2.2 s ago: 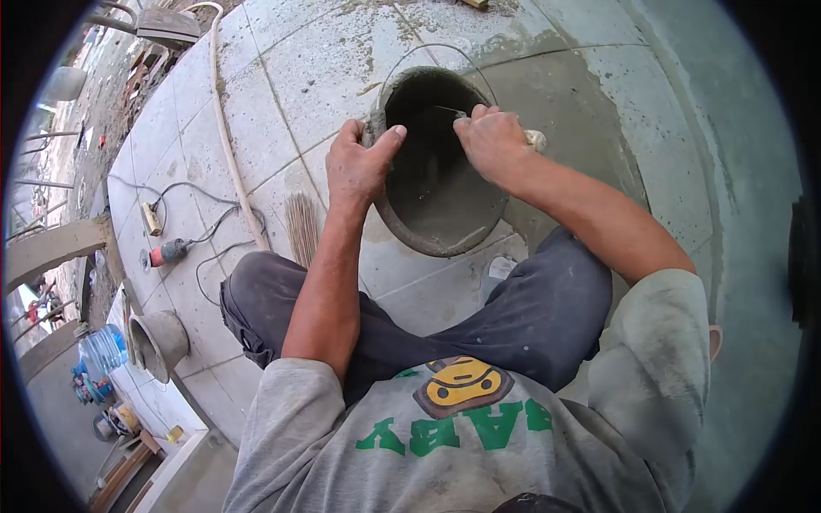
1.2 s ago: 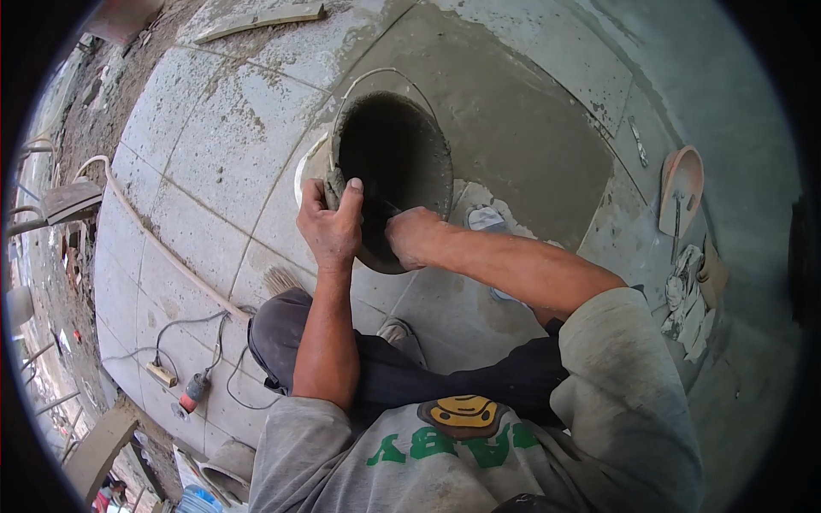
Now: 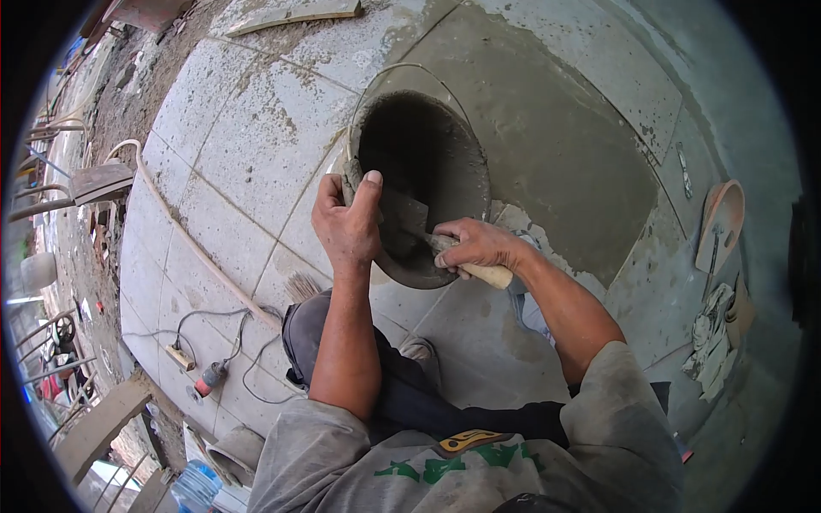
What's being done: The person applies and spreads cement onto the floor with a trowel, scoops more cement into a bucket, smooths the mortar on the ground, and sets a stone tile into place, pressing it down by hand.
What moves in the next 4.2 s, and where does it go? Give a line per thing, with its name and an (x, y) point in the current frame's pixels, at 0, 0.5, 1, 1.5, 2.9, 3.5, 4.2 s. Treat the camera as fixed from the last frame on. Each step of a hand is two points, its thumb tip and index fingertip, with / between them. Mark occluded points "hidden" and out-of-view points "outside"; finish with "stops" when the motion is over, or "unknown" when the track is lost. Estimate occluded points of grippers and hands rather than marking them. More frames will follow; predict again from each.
cement-coated bucket: (417, 183) (408, 179) (421, 172) (419, 160) (419, 156) (418, 159) (428, 153)
wooden-handled trowel: (431, 239) (506, 171) (530, 105) (500, 59) (523, 53) (487, 62) (488, 62)
left hand: (371, 175)/(360, 195) (350, 163)/(343, 188) (368, 162)/(358, 191) (374, 165)/(363, 190) (389, 153)/(375, 176) (359, 170)/(355, 197) (376, 161)/(372, 187)
right hand: (441, 265)/(436, 257) (525, 208)/(515, 200) (519, 125)/(526, 124) (492, 80)/(502, 69) (526, 72)/(534, 62) (501, 70)/(509, 75) (498, 68)/(504, 76)

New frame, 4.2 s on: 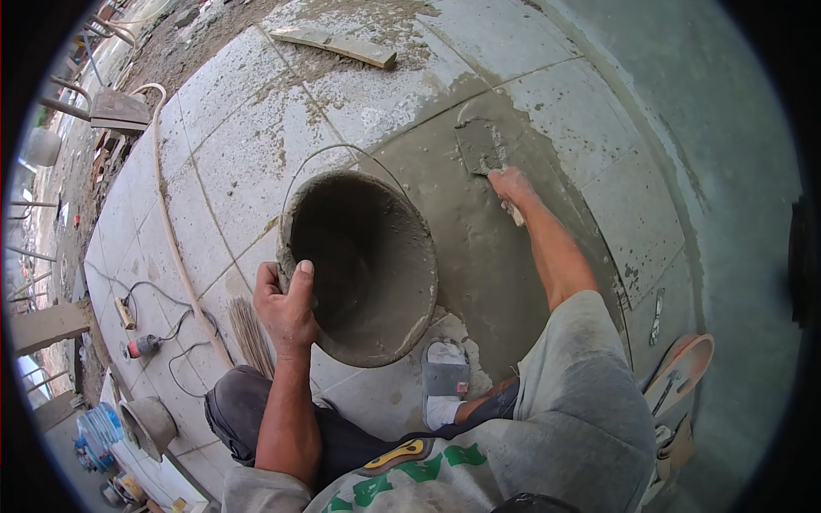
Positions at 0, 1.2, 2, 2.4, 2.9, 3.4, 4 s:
wooden-handled trowel: (489, 164) (500, 152) (485, 154) (493, 154) (496, 146) (496, 141) (491, 153)
left hand: (305, 263)/(296, 283) (307, 256)/(298, 274) (310, 258)/(300, 275) (311, 258)/(301, 275) (314, 255)/(303, 273) stops
right hand: (495, 174)/(500, 183) (500, 162)/(513, 160) (496, 168)/(510, 166) (496, 164)/(511, 164) (506, 156)/(515, 164) (507, 149)/(516, 155) (502, 161)/(510, 168)

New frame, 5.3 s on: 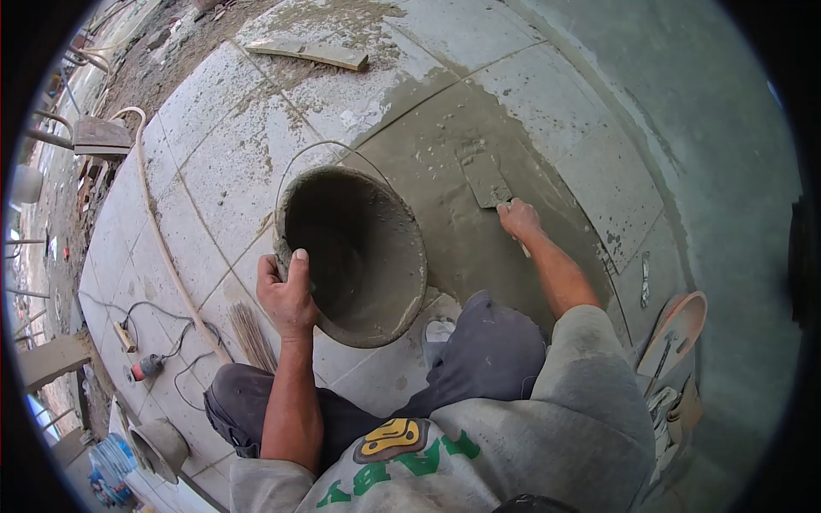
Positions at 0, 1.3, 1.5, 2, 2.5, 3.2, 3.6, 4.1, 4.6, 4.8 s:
cement-coated bucket: (351, 256) (351, 269) (356, 268) (349, 270) (330, 270) (336, 265) (344, 258) (345, 253) (298, 371) outside
wooden-handled trowel: (493, 192) (555, 272) (567, 286) (576, 306) (578, 309) (585, 303) (556, 303) (599, 320) (653, 396) outside
left hand: (297, 251)/(290, 273) (285, 255)/(276, 285) (289, 250)/(279, 279) (288, 253)/(277, 277) (263, 252)/(256, 271) (266, 243)/(266, 254) (275, 238)/(272, 252) (290, 253)/(276, 271) (195, 429)/(205, 411) unknown
right hand: (501, 207)/(514, 211) (543, 308)/(558, 295) (549, 324)/(562, 312) (556, 327)/(569, 319) (561, 326)/(573, 317) (563, 330)/(579, 324) (540, 319)/(545, 322) (577, 339)/(588, 341) (636, 498)/(630, 457) unknown

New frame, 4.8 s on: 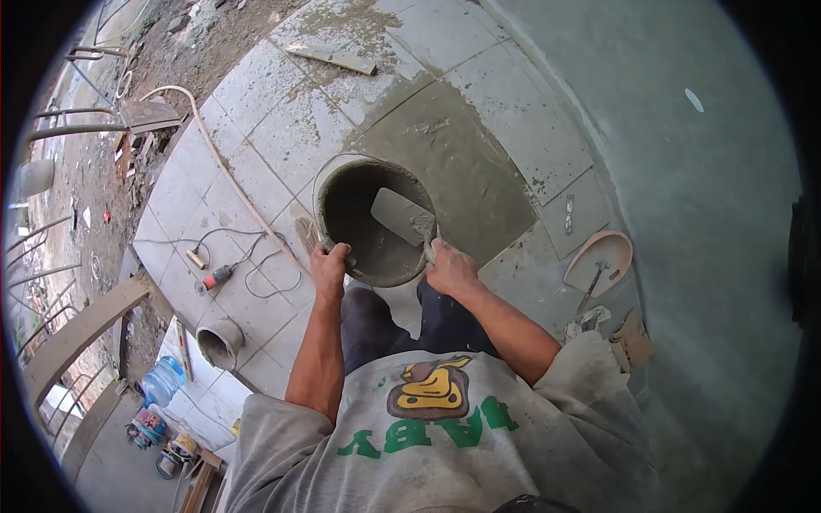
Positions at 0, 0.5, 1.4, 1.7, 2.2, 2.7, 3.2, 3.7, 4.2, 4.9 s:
cement-coated bucket: (376, 222) (312, 260) (182, 284) (161, 246) (120, 187) (152, 141) (155, 120) (123, 126) (94, 199) (89, 261)
wooden-handled trowel: (416, 227) (373, 245) (194, 253) (179, 179) (138, 137) (180, 105) (179, 101) (172, 64) (105, 122) (64, 160)
left hand: (345, 246)/(343, 243) (289, 281)/(289, 271) (187, 312)/(188, 307) (167, 279)/(169, 278) (123, 224)/(124, 222) (142, 170)/(146, 170) (137, 141)/(139, 143) (110, 158)/(114, 154) (91, 225)/(94, 226) (89, 276)/(95, 281)
right hand: (433, 266)/(438, 252) (403, 280)/(402, 260) (219, 282)/(224, 270) (198, 206)/(204, 194) (144, 151)/(160, 128) (177, 124)/(196, 107) (176, 121)/(194, 109) (162, 90)/(186, 74) (108, 130)/(116, 123) (66, 159)/(71, 153)

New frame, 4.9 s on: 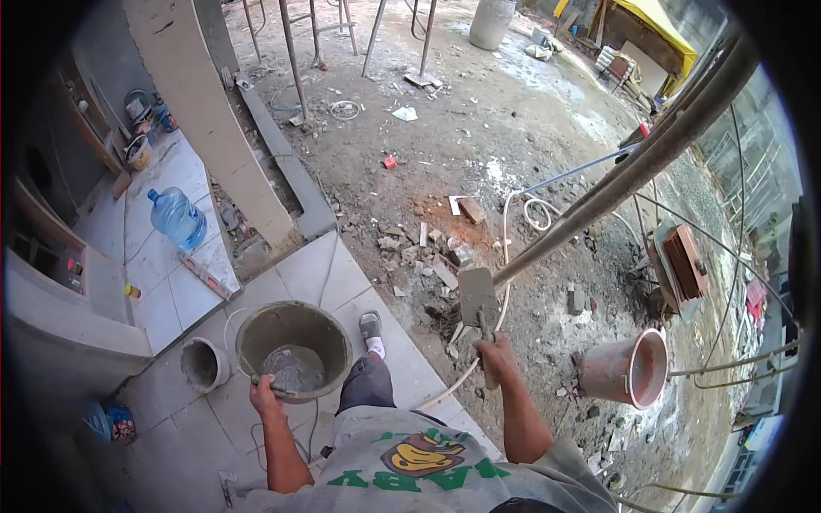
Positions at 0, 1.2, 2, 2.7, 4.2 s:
cement-coated bucket: (294, 351) (425, 102) (483, 52) (526, 48) (542, 31)
wooden-handled trowel: (482, 317) (529, 119) (553, 92) hidden (570, 41)
left hand: (269, 377)/(263, 367) (415, 88)/(413, 93) (475, 48)/(472, 49) (519, 44)/(517, 45) (540, 29)/(538, 30)
right hand: (478, 345)/(481, 345) (519, 120)/(520, 128) (548, 92)/(548, 95) (569, 99)/(570, 103) (571, 42)/(573, 44)

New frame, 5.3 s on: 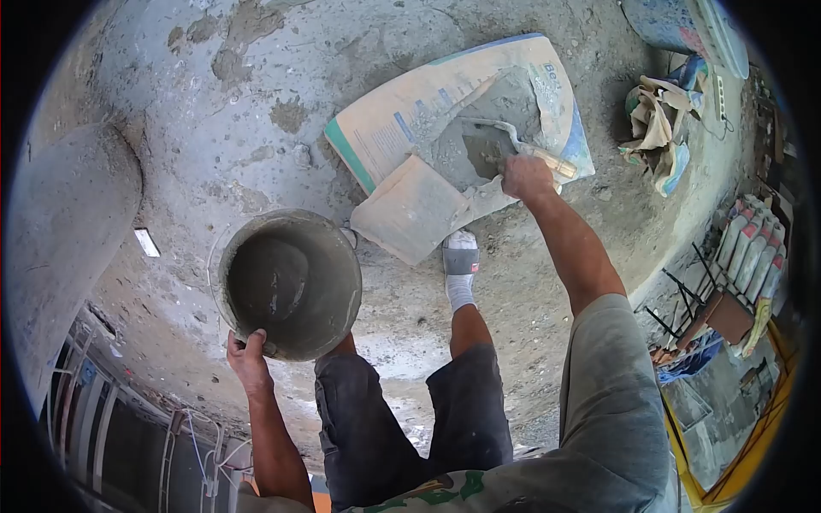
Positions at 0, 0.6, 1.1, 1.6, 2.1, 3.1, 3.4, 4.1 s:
cement-coated bucket: (290, 285) (308, 266) (339, 286) (358, 331) outside (207, 512) (199, 500) (150, 458)
wooden-handled trowel: (493, 156) (481, 172) (489, 159) (522, 177) (518, 503) (197, 499) (187, 488) (145, 452)
left hand: (259, 333)/(252, 320) (277, 324)/(267, 308) (305, 350)/(295, 336) (328, 390)/(318, 379) outside outside (212, 507)/(212, 504) (161, 464)/(161, 461)
right hand: (513, 178)/(514, 174) (495, 188)/(501, 175) (510, 191)/(517, 173) (544, 227)/(551, 204) outside/(572, 481) (201, 508)/(198, 502) (187, 494)/(184, 488) (143, 452)/(141, 448)

